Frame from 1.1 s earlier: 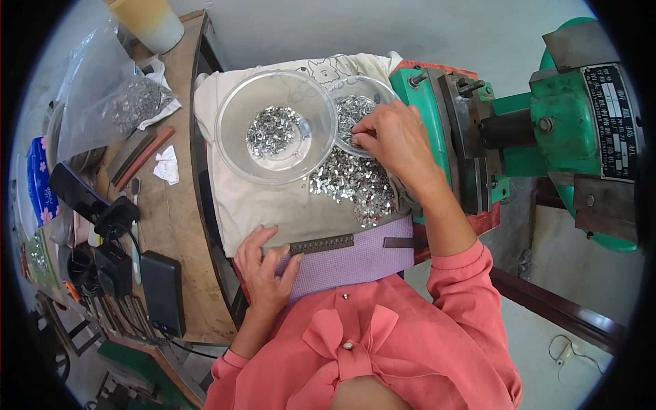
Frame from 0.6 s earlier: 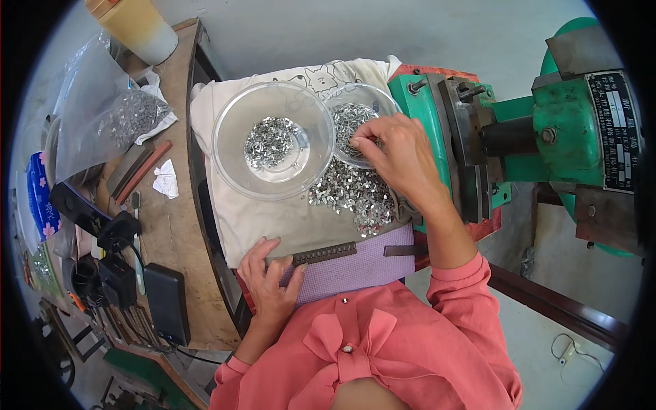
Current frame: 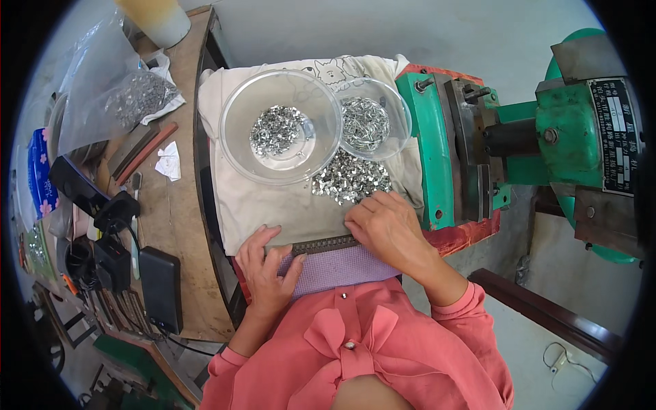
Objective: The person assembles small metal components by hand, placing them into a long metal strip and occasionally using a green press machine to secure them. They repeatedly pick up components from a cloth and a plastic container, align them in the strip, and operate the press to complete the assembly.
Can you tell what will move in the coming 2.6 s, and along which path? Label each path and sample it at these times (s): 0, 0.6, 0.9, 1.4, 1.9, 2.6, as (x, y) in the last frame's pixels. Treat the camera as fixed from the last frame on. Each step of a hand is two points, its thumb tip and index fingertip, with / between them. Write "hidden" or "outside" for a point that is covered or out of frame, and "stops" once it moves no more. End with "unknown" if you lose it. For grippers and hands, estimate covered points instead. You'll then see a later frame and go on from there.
small silver metal pin: (345, 219) (347, 217) (351, 232) (346, 234) (350, 235) hidden
right hand: (354, 225)/(355, 222) (354, 220)/(356, 214) (355, 237)/(357, 232) (351, 238)/(355, 232) (355, 239)/(356, 232) (377, 164)/(377, 153)

